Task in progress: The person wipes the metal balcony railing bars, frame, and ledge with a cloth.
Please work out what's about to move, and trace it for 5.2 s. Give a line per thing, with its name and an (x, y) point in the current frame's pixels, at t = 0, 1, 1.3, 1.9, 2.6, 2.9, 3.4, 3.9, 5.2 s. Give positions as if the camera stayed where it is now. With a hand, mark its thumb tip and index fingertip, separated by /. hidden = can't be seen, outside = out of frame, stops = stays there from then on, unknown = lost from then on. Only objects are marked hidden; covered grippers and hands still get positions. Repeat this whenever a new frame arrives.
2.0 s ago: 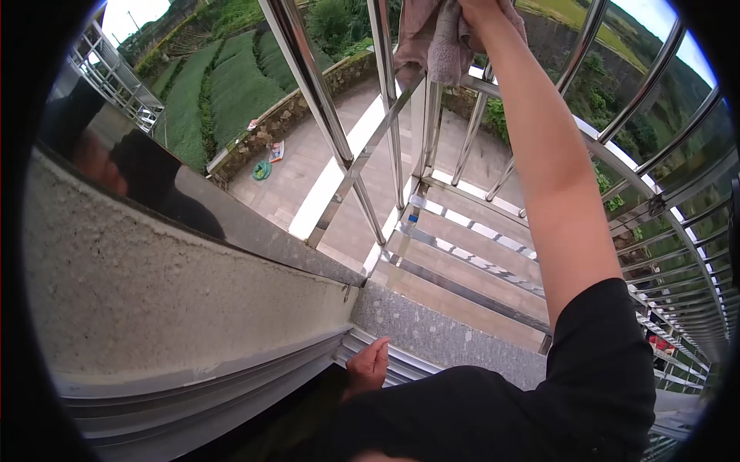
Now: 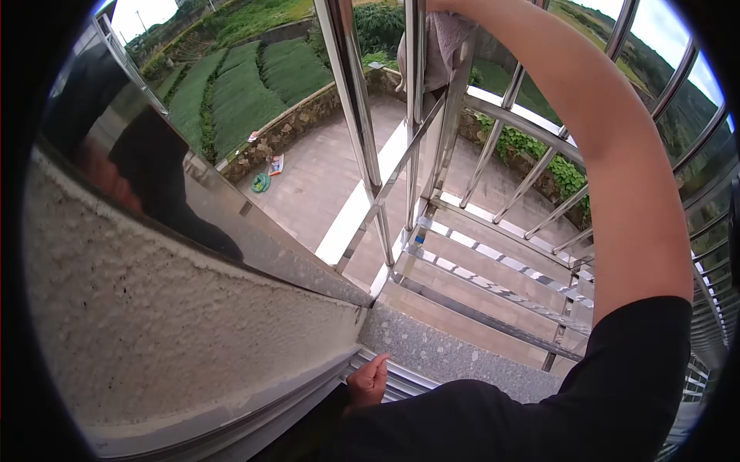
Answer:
gray-purple cleaning cloth: (437, 49) (437, 46) (437, 44) (423, 152) (445, 278) (368, 291) (365, 304) (370, 258) (367, 257)

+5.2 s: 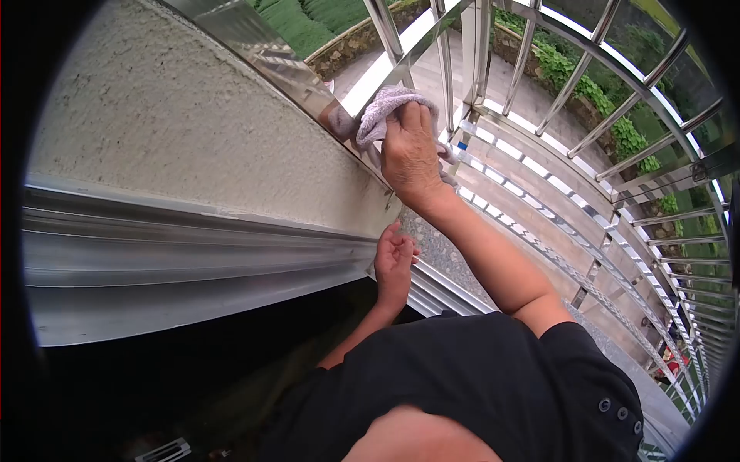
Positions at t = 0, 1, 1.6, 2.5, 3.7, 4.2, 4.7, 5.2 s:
gray-purple cleaning cloth: (387, 115) (485, 151) (478, 244) (492, 209) (476, 57) (494, 41) (488, 65) (476, 22)
left hand: (408, 243)/(400, 225) (417, 253)/(417, 231) (351, 222)/(410, 186) (488, 187)/(480, 189) (481, 51)/(466, 30) (506, 43)/(491, 31) (514, 66)/(504, 51) outside
right hand: (384, 135)/(386, 118) (517, 134)/(497, 115) (494, 220)/(486, 205) (530, 259)/(527, 236) (629, 171)/(635, 160) (616, 94)/(610, 105) (612, 96)/(608, 105) (608, 96)/(605, 107)

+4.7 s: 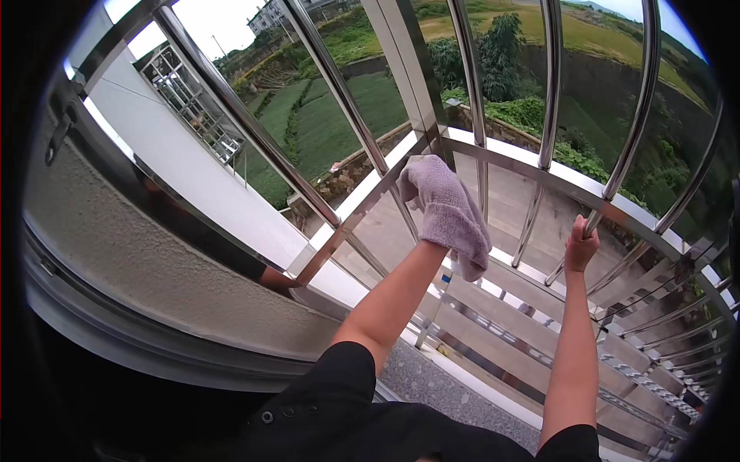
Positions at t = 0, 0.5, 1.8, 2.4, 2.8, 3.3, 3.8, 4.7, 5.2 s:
gray-purple cleaning cloth: (447, 210) (428, 171) (421, 182) (417, 178) (421, 187) (449, 165) (463, 183) (431, 191) (445, 163)
left hand: (472, 208)/(465, 191) (427, 147)/(415, 142) (434, 159)/(424, 147) (433, 151)/(423, 143) (440, 165)/(439, 146) (457, 146)/(454, 133) (457, 158)/(462, 140) (412, 138)/(415, 127) (445, 122)/(400, 107)
right hand: (579, 216)/(575, 227) (575, 217)/(574, 229) (572, 349)/(576, 337) stops

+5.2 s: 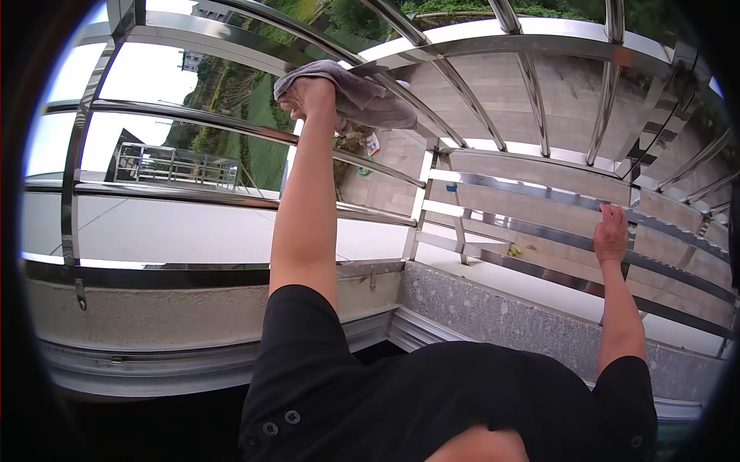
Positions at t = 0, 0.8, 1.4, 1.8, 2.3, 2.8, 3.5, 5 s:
gray-purple cleaning cloth: (353, 96) (390, 135) (384, 114) (388, 113) (388, 113) (397, 96) (384, 108) (377, 102)
left hand: (324, 64)/(283, 80) (338, 115)/(352, 100) (326, 97)/(334, 83) (325, 96)/(332, 80) (331, 90)/(336, 77) (420, 93)/(396, 83) (384, 97)/(355, 91) (356, 95)/(346, 86)

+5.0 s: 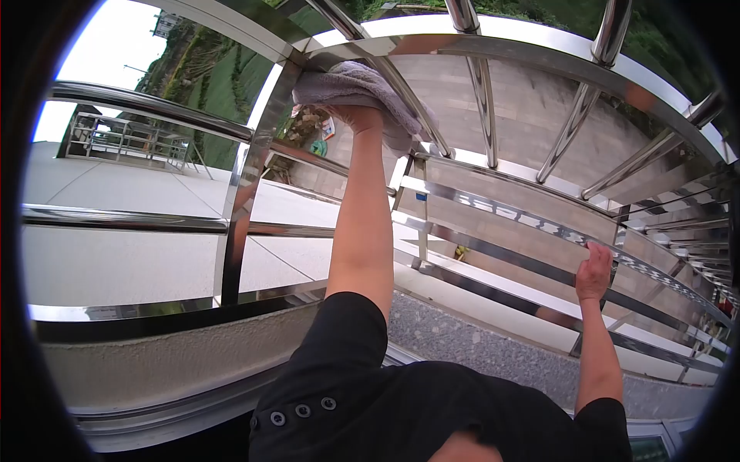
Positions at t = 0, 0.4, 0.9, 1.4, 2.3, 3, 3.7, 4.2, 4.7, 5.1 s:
gray-purple cleaning cloth: (361, 92) (345, 169) (403, 293) (396, 271) (362, 166) (324, 172) (305, 165) (308, 173) (331, 201) (300, 195)
left hand: (336, 79)/(323, 66) (380, 155)/(357, 130) (403, 305)/(419, 266) (370, 314)/(373, 280) (363, 268)/(360, 233) (342, 287)/(337, 247) (331, 278)/(329, 239) (325, 271)/(323, 235) (365, 306)/(365, 264) (337, 301)/(334, 252)
right hand: (591, 261)/(592, 244) (588, 263)/(588, 245) (425, 290)/(417, 278) (364, 201)/(364, 181) (344, 98)/(344, 90) (313, 55)/(309, 36) (299, 57)/(295, 49) (300, 48)/(300, 43) (340, 110)/(327, 97) (263, 90)/(263, 88)

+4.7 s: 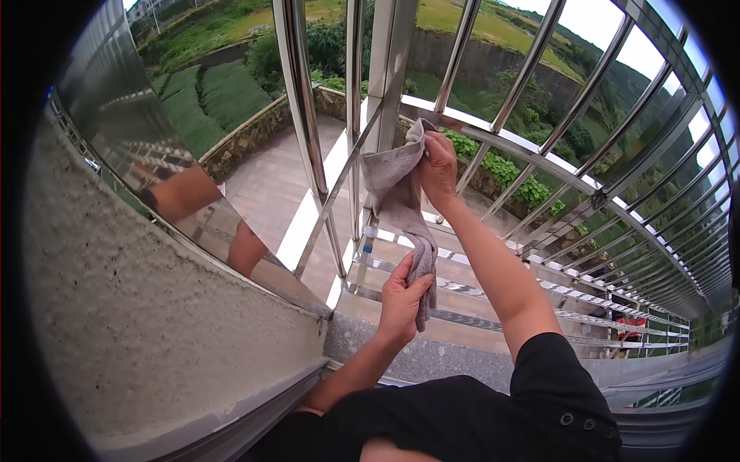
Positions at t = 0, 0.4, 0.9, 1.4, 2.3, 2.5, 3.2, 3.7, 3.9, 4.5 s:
gray-purple cleaning cloth: (404, 202) (395, 188) (391, 188) (384, 193) (386, 193) (389, 192) (388, 197) (421, 189) (412, 188) (410, 194)
left hand: (430, 275)/(419, 251) (420, 266)/(403, 238) (417, 267)/(401, 242) (409, 262)/(391, 243) (411, 262)/(395, 241) (416, 260)/(398, 240) (406, 257)/(389, 235) (427, 263)/(409, 236) (420, 260)/(404, 234) (423, 269)/(411, 244)
right hand: (420, 148)/(418, 137) (384, 110)/(376, 108) (380, 116)/(374, 107) (377, 113)/(374, 104) (371, 114)/(372, 104) (372, 113)/(372, 105) (374, 115)/(375, 107) (424, 106)/(417, 95) (420, 112)/(410, 100) (391, 112)/(408, 91)

